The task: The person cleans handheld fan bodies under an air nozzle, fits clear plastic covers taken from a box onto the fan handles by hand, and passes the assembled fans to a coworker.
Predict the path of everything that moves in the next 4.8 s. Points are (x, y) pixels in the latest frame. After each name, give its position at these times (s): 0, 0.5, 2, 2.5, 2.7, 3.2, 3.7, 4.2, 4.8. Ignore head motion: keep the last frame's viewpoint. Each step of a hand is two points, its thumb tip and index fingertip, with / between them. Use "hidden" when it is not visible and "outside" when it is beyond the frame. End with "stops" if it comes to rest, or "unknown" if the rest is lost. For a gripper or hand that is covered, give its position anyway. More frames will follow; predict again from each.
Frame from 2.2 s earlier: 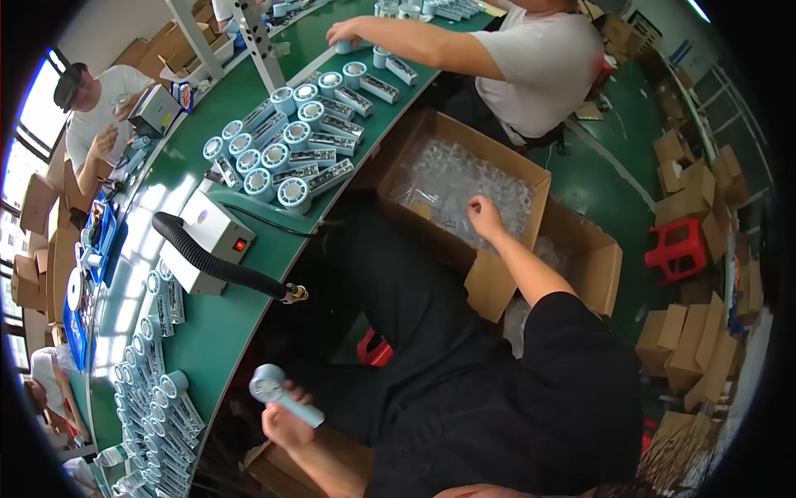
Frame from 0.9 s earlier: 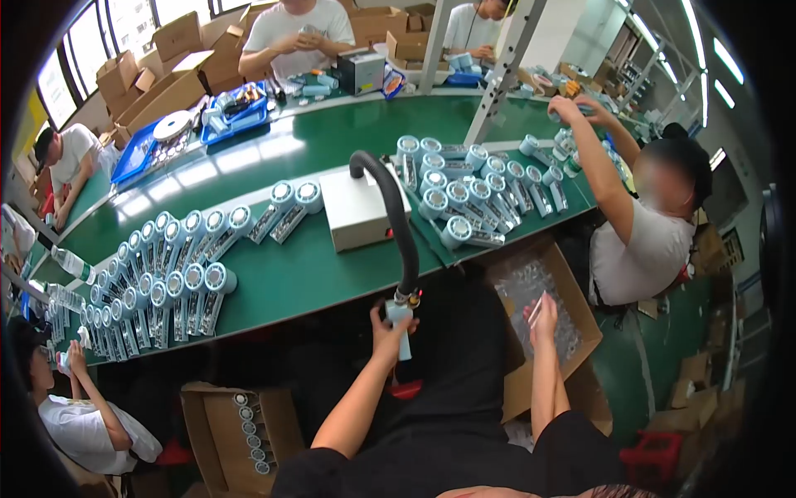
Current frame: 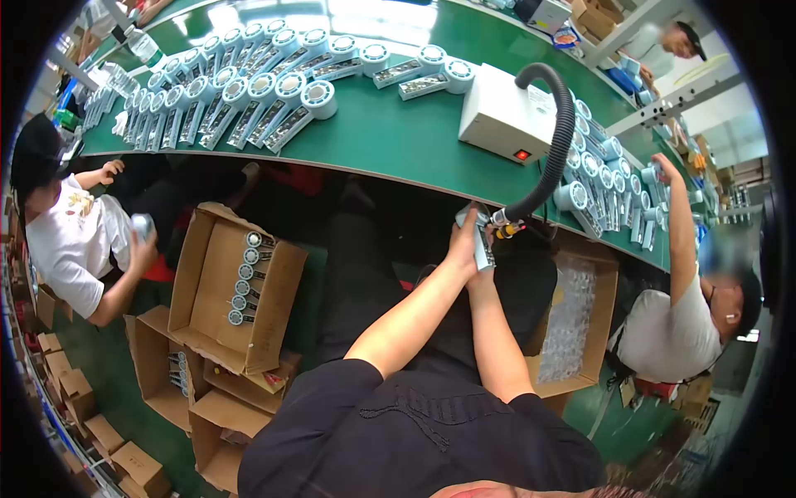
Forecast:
light blue handheld fan: (479, 237) (472, 224) (428, 254) (394, 234) (387, 233) (408, 315) (435, 293) (433, 327) (472, 443)
clear plastic cover: hidden hidden (460, 238) (450, 276) (456, 278) (429, 300) (446, 313) (465, 327) hidden
left hand: (470, 208)/(479, 211) (457, 198)/(474, 201) (405, 225)/(427, 211) (378, 222)/(379, 193) (381, 233)/(365, 194) (462, 353)/(456, 294) (463, 323)/(462, 272) (432, 298)/(441, 311) (473, 442)/(491, 430)
right hand: (482, 235)/(472, 224) (486, 250)/(481, 240) (472, 233)/(466, 226) (458, 276)/(455, 246) (472, 267)/(459, 251) (440, 273)/(419, 285) (456, 275)/(428, 301) (493, 304)/(475, 309) (523, 476)/(512, 456)

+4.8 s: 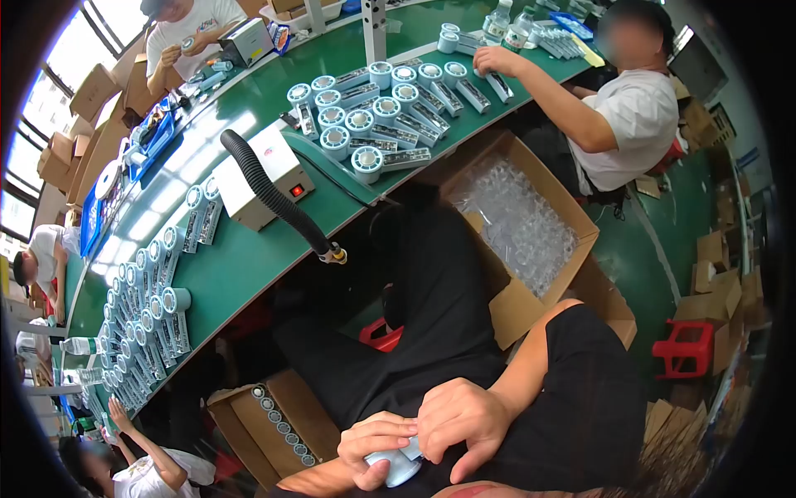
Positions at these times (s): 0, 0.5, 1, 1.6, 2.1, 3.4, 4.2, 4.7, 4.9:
light blue handheld fan: (398, 462) (391, 341) (478, 67) (464, 83) stops
light blue handheld fan: (177, 316) (177, 316) (167, 310) (280, 341) (358, 284) (336, 272) (310, 350) (275, 348) (252, 347)
clear plastic cover: hidden hidden hidden hidden hidden (386, 252) (328, 292) (332, 316) (322, 334)
left hand: (391, 463)/(408, 442) (355, 334)/(381, 320) (184, 324)/(163, 315) (273, 348)/(280, 330) (359, 278)/(352, 268) (299, 267)/(318, 244) (282, 344)/(299, 330) (251, 349)/(246, 337) (230, 350)/(224, 347)
right hand: (447, 478)/(435, 459) (423, 351)/(405, 334) (485, 73)/(493, 69) (513, 181)/(514, 178) (501, 230)/(505, 217) (394, 238)/(381, 244) (332, 281)/(330, 276) (344, 305)/(335, 311) (334, 321)/(325, 328)

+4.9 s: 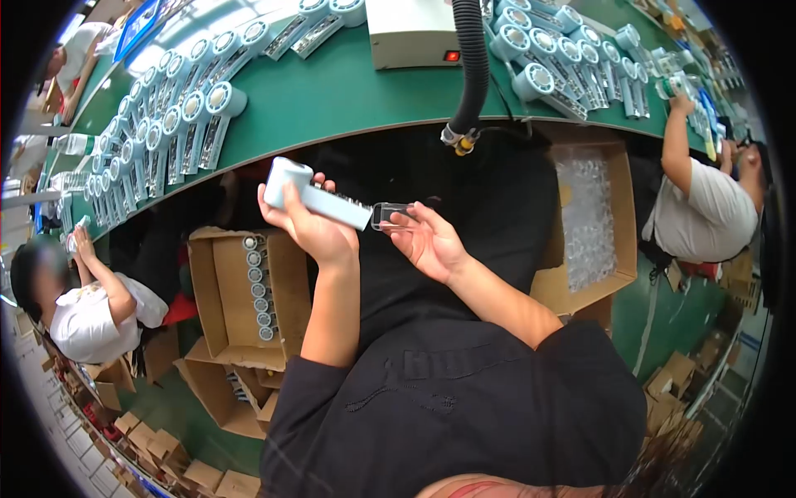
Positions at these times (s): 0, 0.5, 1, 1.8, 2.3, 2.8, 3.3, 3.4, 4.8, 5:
light blue handheld fan: (311, 195) (310, 196) (307, 199) (401, 257) (436, 343) (435, 281) (609, 171) (646, 139) (628, 83) (628, 83)
light blue handheld fan: hidden hidden hidden hidden (257, 93) (257, 93) (258, 90) (259, 94) (424, 176) (419, 171)
clear plastic cover: (394, 217) (394, 213) (392, 218) (429, 243) hidden hidden hidden hidden hidden hidden
left hand: (281, 188)/(268, 181) (287, 191)/(267, 184) (285, 196)/(266, 191) (351, 211)/(387, 230) (412, 320)/(436, 328) (414, 235)/(433, 265) (256, 128)/(249, 112) (252, 124)/(244, 113) (423, 166)/(429, 157) (401, 148)/(420, 146)
right hand: (416, 209)/(402, 212) (431, 200)/(403, 203) (428, 208)/(400, 210) (448, 235)/(428, 233) (479, 371)/(463, 350) (461, 281)/(448, 272) (610, 199)/(604, 165) (642, 159)/(642, 141) (557, 251)/(562, 240) (577, 253)/(584, 242)

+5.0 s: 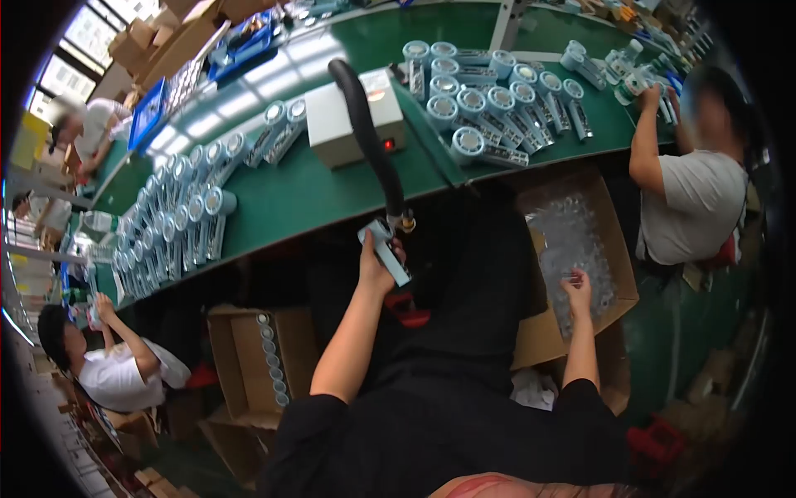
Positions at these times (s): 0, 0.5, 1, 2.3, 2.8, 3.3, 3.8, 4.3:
light blue handheld fan: (384, 249) (402, 250) (401, 232) (389, 234) (334, 297) (334, 288) (352, 287) (370, 286)
clear plastic cover: (575, 276) (564, 271) (541, 275) hidden (395, 227) (387, 260) (378, 305) (394, 293)
left hand: (367, 231)/(386, 226) (384, 222)/(407, 221) (374, 215)/(394, 207) (359, 226)/(382, 212) (311, 287)/(327, 269) (309, 286)/(322, 265) unknown
right hand: (564, 293)/(570, 280) (570, 274)/(575, 254) (552, 272)/(543, 246) (416, 220)/(404, 222) (394, 229)/(389, 222) (384, 268)/(383, 247) (382, 318)/(368, 297) (391, 305)/(383, 290)

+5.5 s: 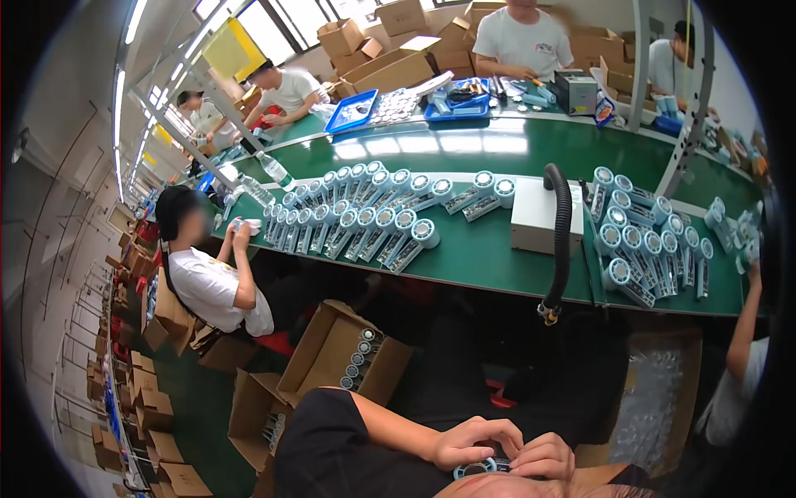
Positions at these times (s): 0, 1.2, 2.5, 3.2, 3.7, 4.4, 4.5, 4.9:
light blue handheld fan: (483, 469) (722, 288) (716, 267) stops
light blue handheld fan: (414, 243) (425, 238) (543, 333) (534, 321) (532, 333) (534, 319) (539, 323) (536, 332)
clear plastic cover: hidden hidden hidden hidden (601, 389) (545, 380) (542, 379) (557, 366)
left hand: (489, 453)/(514, 448) (424, 254)/(417, 237) (543, 347)/(544, 320) (525, 293)/(541, 296) (530, 309)/(546, 319) (526, 297)/(537, 298) (530, 296)/(542, 297) (532, 309)/(545, 310)
right hand: (534, 486)/(519, 459) (715, 302)/(724, 290) (630, 361)/(637, 349) (660, 368)/(670, 360) (591, 392)/(602, 379) (559, 370)/(553, 362) (557, 371)/(553, 363) (565, 363)/(558, 356)

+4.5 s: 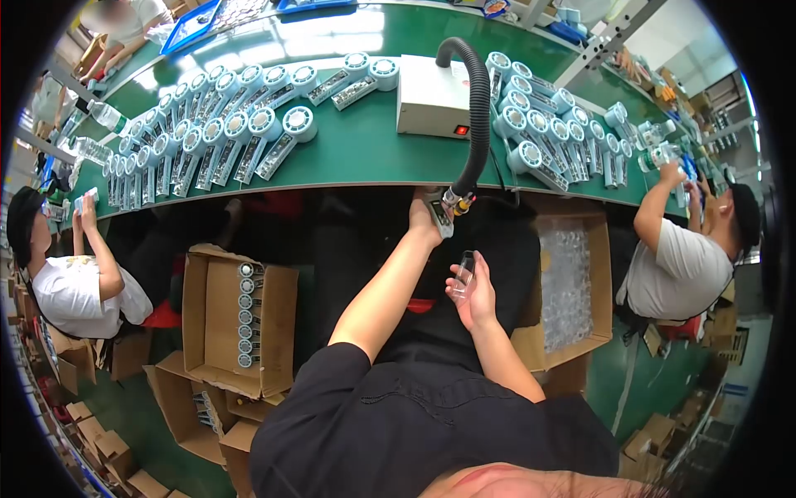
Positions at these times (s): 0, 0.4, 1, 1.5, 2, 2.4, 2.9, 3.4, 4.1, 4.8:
light blue handheld fan: (440, 214) (442, 224) (415, 217) (372, 251) (375, 239) (365, 228) (415, 258) (433, 306) (451, 426) (599, 179)
clear plastic cover: (464, 275) (472, 258) (447, 237) (425, 219) (423, 229) (410, 271) (438, 260) (458, 300) hidden hidden
left hand: (424, 186)/(437, 185) (432, 200)/(446, 199) (398, 195)/(424, 194) (352, 236)/(373, 225) (357, 225)/(365, 212) (340, 221)/(334, 205) (358, 239)/(377, 237) (408, 269)/(430, 291) (442, 425)/(467, 411) (334, 155)/(320, 128)
right hand: (480, 264)/(470, 255) (480, 253)/(469, 246) (436, 218)/(425, 215) (436, 203)/(426, 198) (424, 237)/(420, 221) (409, 284)/(404, 262) (459, 245)/(440, 241) (490, 265)/(462, 269) (506, 434)/(489, 417) (602, 199)/(590, 182)

